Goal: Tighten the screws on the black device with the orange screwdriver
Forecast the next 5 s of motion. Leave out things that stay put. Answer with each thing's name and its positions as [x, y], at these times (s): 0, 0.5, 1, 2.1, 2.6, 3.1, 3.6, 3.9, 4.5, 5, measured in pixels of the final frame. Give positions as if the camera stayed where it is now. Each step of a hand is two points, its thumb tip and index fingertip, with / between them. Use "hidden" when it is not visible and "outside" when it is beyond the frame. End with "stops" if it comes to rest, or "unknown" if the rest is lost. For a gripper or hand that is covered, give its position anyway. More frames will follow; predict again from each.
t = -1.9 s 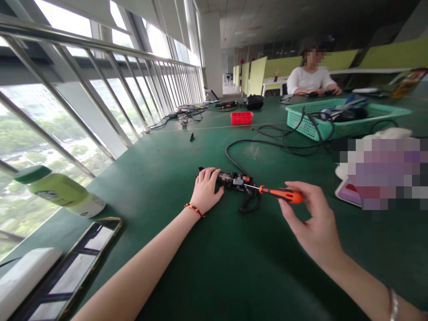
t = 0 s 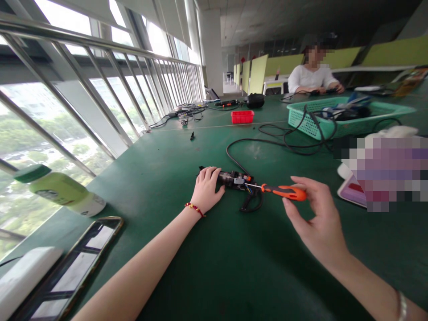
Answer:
right hand: [284, 200]/[289, 182] [283, 201]/[285, 187] [281, 200]/[282, 189] [290, 197]/[288, 177] [288, 200]/[292, 180] [284, 201]/[285, 186] [283, 201]/[285, 185] [286, 200]/[288, 183] [283, 202]/[283, 188] [287, 200]/[290, 182]

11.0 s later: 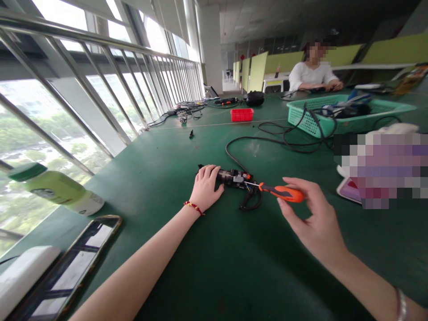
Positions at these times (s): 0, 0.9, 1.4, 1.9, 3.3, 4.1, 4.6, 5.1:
orange and black screwdriver: [278, 191] [279, 195] [279, 193] [277, 189] [278, 193] [273, 204] [265, 215] [260, 219]
black corded device: [226, 177] [226, 177] [226, 177] [226, 177] [226, 178] [225, 178] [210, 182] [142, 177]
left hand: [221, 184]/[221, 169] [221, 184]/[221, 168] [221, 184]/[222, 168] [221, 184]/[221, 169] [221, 184]/[221, 169] [224, 181]/[220, 167] [212, 186]/[204, 181] [150, 179]/[138, 174]
right hand: [281, 201]/[283, 183] [280, 200]/[281, 186] [279, 201]/[281, 186] [281, 200]/[285, 179] [283, 200]/[283, 186] [267, 213]/[260, 195] [259, 225]/[251, 218] [256, 228]/[248, 224]

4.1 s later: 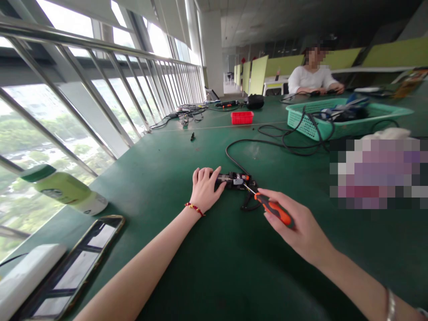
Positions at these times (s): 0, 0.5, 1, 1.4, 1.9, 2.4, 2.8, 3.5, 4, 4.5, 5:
orange and black screwdriver: [271, 205] [263, 216] [259, 220] [259, 220] [258, 219] [258, 220] [257, 222] [286, 191] [282, 192] [277, 200] [270, 205]
black corded device: [225, 179] [211, 184] [146, 178] [151, 181] [166, 173] [234, 174] [232, 173] [232, 173] [232, 173] [226, 173] [223, 173]
left hand: [224, 183]/[221, 169] [213, 187]/[205, 183] [153, 180]/[141, 175] [157, 182]/[154, 177] [172, 176]/[165, 168] [236, 176]/[236, 168] [191, 169]/[196, 167] [211, 202]/[218, 201] [241, 200]/[245, 198] [233, 196]/[234, 197] [226, 182]/[229, 182]
right hand: [265, 213]/[258, 196] [257, 225]/[250, 218] [254, 228]/[247, 224] [255, 228]/[246, 221] [255, 229]/[246, 221] [257, 230]/[247, 222] [256, 232]/[246, 223] [277, 196]/[272, 191] [279, 191]/[271, 193] [281, 194]/[269, 201] [272, 202]/[263, 209]

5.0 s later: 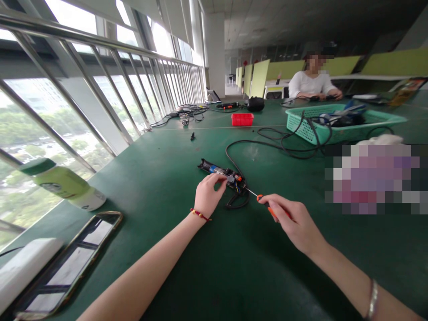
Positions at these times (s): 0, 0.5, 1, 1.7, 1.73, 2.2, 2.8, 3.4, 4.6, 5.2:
left hand: [225, 182]/[227, 182] [224, 176]/[228, 176] [216, 184]/[224, 179] [220, 193]/[229, 194] [220, 192]/[229, 193] [226, 188]/[230, 188] [231, 180]/[234, 180] [230, 182]/[233, 178] [231, 189]/[225, 176] [231, 191]/[225, 176]
right hand: [268, 202]/[260, 209] [264, 206]/[257, 209] [263, 207]/[257, 209] [261, 209]/[256, 209] [261, 209]/[256, 209] [257, 214]/[253, 211] [256, 215]/[252, 210] [265, 206]/[267, 199] [266, 209]/[262, 199] [269, 207]/[266, 200]

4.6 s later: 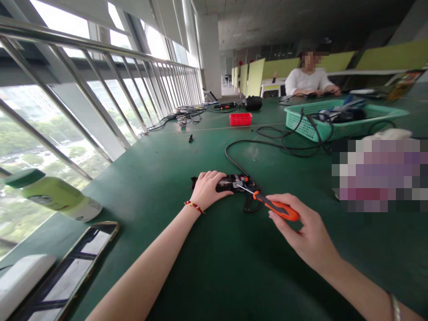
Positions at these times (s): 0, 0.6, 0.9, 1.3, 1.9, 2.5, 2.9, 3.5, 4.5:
right hand: [272, 214]/[267, 203] [275, 212]/[271, 204] [274, 212]/[270, 205] [276, 212]/[268, 204] [280, 211]/[271, 203] [283, 209]/[275, 198] [278, 212]/[276, 203] [284, 209]/[284, 194] [281, 210]/[283, 195]

